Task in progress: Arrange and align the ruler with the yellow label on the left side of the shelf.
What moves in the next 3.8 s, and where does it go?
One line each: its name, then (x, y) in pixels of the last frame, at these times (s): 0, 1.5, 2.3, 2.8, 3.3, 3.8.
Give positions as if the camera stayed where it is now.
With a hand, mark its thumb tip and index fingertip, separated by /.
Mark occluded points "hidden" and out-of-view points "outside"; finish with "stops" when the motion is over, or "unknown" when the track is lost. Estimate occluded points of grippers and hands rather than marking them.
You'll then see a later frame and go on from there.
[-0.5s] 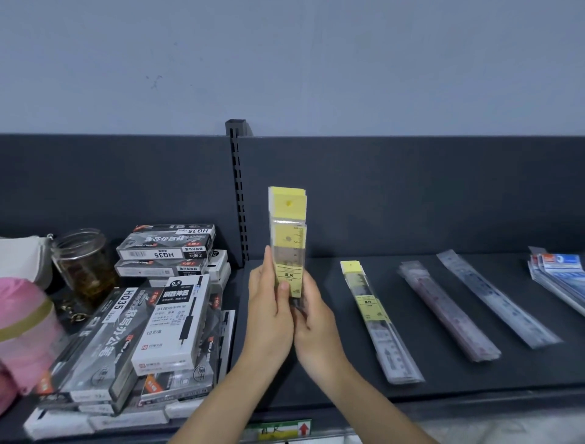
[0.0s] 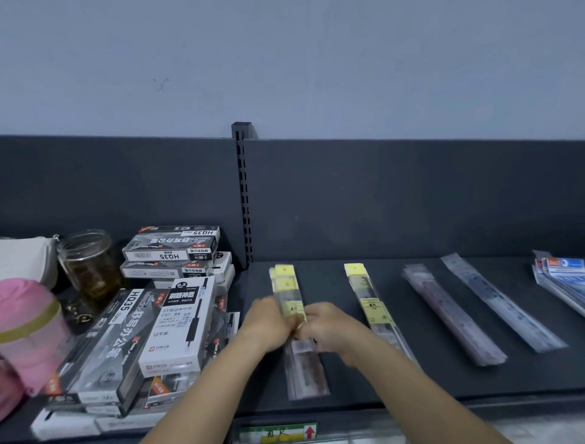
bundle of yellow-label rulers: (379, 320) (379, 320) (375, 321) (368, 318) (364, 319) (383, 320)
left hand: (299, 313)/(286, 309) (282, 310)/(290, 294) (328, 336)/(316, 301) (333, 335)/(319, 300) stops
right hand: (300, 336)/(291, 332) (276, 328)/(298, 321) (349, 310)/(361, 277) (348, 324)/(352, 297) (348, 324)/(349, 297) (376, 320)/(383, 293)

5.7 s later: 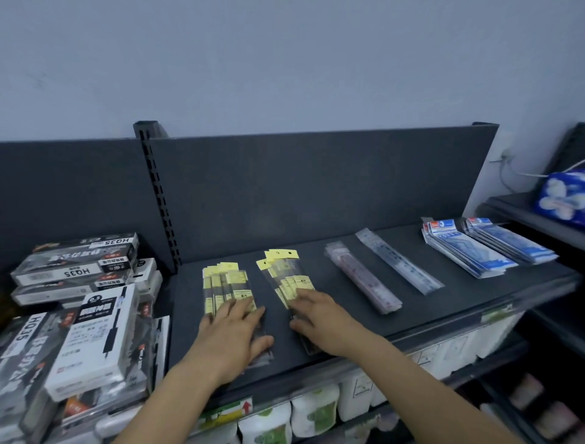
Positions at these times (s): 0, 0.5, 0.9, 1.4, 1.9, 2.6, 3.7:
bundle of pinkish rulers in clear sleeves: (362, 277) (362, 277) (365, 274) (342, 284) (337, 285) (334, 285) (342, 287)
bundle of bluish rulers in clear sleeves: (399, 261) (399, 261) (397, 261) (383, 266) (385, 267) (387, 268) (391, 266)
left hand: (273, 331)/(265, 299) (378, 310)/(370, 284) (409, 284)/(373, 257) (375, 279)/(345, 250) (356, 286)/(342, 251) (372, 274)/(352, 254) (392, 275)/(374, 260)
right hand: (291, 319)/(288, 298) (403, 287)/(390, 266) (434, 279)/(418, 256) (395, 263)/(389, 236) (396, 265)/(384, 241) (401, 270)/(390, 244) (402, 275)/(393, 249)

